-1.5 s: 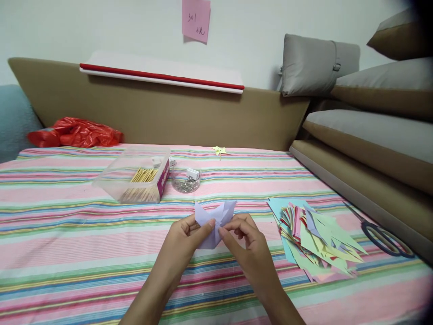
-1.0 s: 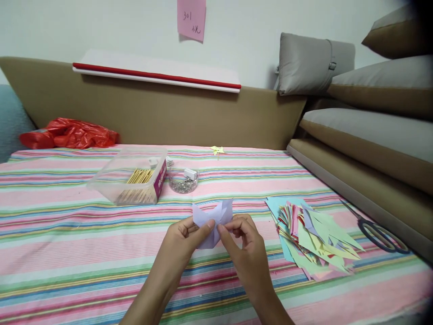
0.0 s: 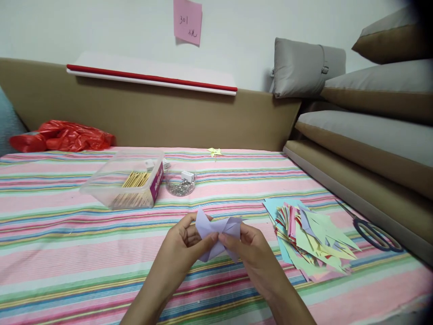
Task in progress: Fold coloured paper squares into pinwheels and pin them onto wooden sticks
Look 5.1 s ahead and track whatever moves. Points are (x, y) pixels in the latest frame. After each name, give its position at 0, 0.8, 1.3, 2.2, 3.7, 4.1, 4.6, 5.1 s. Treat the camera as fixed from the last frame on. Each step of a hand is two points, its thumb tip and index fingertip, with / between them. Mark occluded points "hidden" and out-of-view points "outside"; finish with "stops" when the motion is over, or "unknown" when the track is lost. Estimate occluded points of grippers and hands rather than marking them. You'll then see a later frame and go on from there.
purple paper pinwheel: (219, 235) (231, 213) (219, 216) (201, 227) (210, 228) (213, 225) stops
left hand: (220, 233)/(215, 221) (240, 236)/(232, 223) (222, 220)/(222, 218) (202, 217)/(208, 216) (215, 225)/(218, 225) (217, 224)/(219, 216) (219, 226)/(221, 216) (222, 225)/(221, 217)
right hand: (223, 233)/(217, 232) (235, 215)/(226, 213) (226, 218)/(217, 214) (221, 246)/(212, 234) (223, 236)/(224, 237) (224, 232)/(222, 234) (228, 230)/(228, 232) (230, 228)/(232, 226)

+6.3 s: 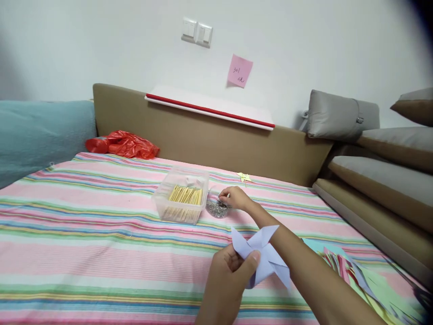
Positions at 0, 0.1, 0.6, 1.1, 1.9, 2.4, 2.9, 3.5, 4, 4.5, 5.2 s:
purple paper pinwheel: (260, 255) (262, 257) (261, 253) (247, 243) (254, 231) (258, 234) (263, 238) (280, 254) (285, 256) (286, 257) (289, 261)
small metal thumbtack: hidden hidden hidden (223, 198) (292, 266) (295, 263) (299, 260) (291, 259) (292, 265) (293, 265) (296, 264)
left hand: (266, 251)/(264, 246) (263, 250)/(265, 248) (261, 248)/(265, 250) (246, 237)/(248, 235) (261, 236)/(256, 226) (265, 237)/(257, 229) (271, 241)/(261, 233) (289, 256)/(284, 255) (290, 262)/(286, 264) (291, 263)/(287, 271) (292, 269)/(290, 275)
right hand: (218, 197)/(220, 197) (216, 198)/(218, 197) (216, 204)/(219, 202) (224, 198)/(226, 198) (302, 271)/(291, 260) (291, 285)/(285, 265) (306, 264)/(297, 262) (300, 261)/(291, 263) (301, 268)/(294, 270) (301, 267)/(296, 269) (304, 265)/(299, 269)

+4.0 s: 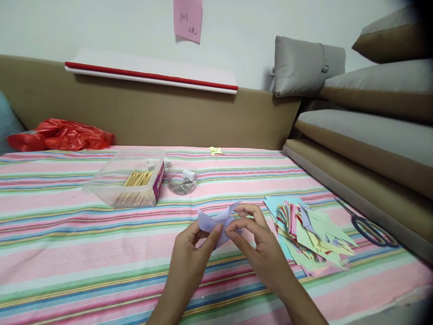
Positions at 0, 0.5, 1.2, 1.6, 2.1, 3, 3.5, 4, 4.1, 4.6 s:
purple paper pinwheel: (219, 223) (220, 223) (223, 227) (223, 227) (222, 228) (225, 227) (226, 229) stops
left hand: (222, 227)/(222, 230) (223, 228)/(222, 236) (225, 233)/(225, 239) (226, 233)/(227, 238) (226, 233)/(226, 243) (229, 234)/(231, 237) (227, 234)/(229, 238) (224, 234)/(231, 228) (224, 233)/(231, 226) (221, 233)/(230, 224)
right hand: (232, 230)/(227, 233) (232, 229)/(228, 233) (234, 227)/(231, 231) (235, 228)/(232, 235) (235, 230)/(230, 235) (234, 227)/(234, 229) (234, 228)/(231, 220) stops

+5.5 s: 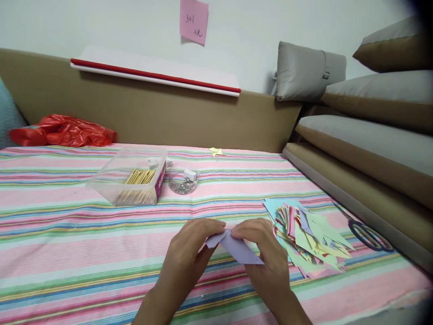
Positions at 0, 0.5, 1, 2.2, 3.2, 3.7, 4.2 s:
purple paper pinwheel: (232, 244) (233, 246) (233, 248) (206, 226) (226, 210) hidden hidden
left hand: (216, 236)/(226, 233) (214, 243)/(228, 237) (215, 247)/(230, 238) (207, 228)/(204, 233) (138, 168)/(134, 166) (138, 182)/(134, 179) (145, 165)/(140, 162)
right hand: (239, 240)/(233, 238) (242, 240)/(234, 238) (243, 243)/(233, 241) (213, 226)/(211, 226) (231, 209)/(229, 207) unknown

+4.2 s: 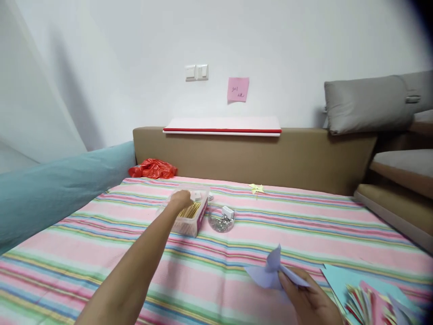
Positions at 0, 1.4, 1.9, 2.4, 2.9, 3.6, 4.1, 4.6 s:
purple paper pinwheel: hidden (250, 281) (251, 281) (253, 279) (251, 267) (253, 273) (252, 280) (255, 257)
left hand: (196, 198)/(193, 194) (244, 270)/(246, 270) (244, 270)/(246, 270) (241, 270)/(244, 272) (243, 267)/(246, 271) (242, 270)/(246, 271) (240, 272)/(246, 271) (248, 269)/(248, 274)

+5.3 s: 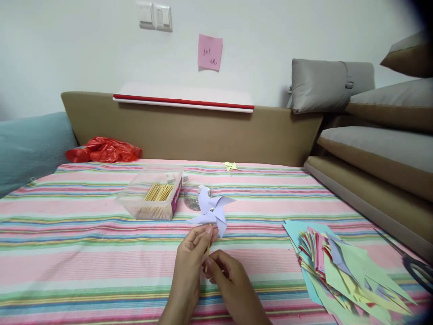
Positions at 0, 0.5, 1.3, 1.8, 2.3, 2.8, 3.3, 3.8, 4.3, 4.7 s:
purple paper pinwheel: (212, 210) (211, 205) (246, 162) (240, 167) (244, 163) stops
wooden stick: (209, 248) (214, 235) (248, 174) (244, 176) (247, 169) stops
small metal thumbtack: (212, 209) (211, 204) (245, 162) hidden hidden hidden hidden hidden hidden hidden
light green paper sheet: (369, 268) (369, 268) (369, 268) (369, 268) (369, 268) (369, 268) (381, 261) (364, 256) (395, 258) (416, 261)
left hand: (213, 228)/(213, 226) (220, 240)/(218, 234) unknown
right hand: (207, 255)/(206, 272) (215, 255)/(213, 267) (249, 171)/(251, 171) (247, 177)/(249, 179) (273, 183)/(273, 186) (351, 261)/(352, 255) (357, 269)/(348, 261) (347, 250)/(341, 248) (383, 253)/(370, 255) (422, 262)/(407, 261)

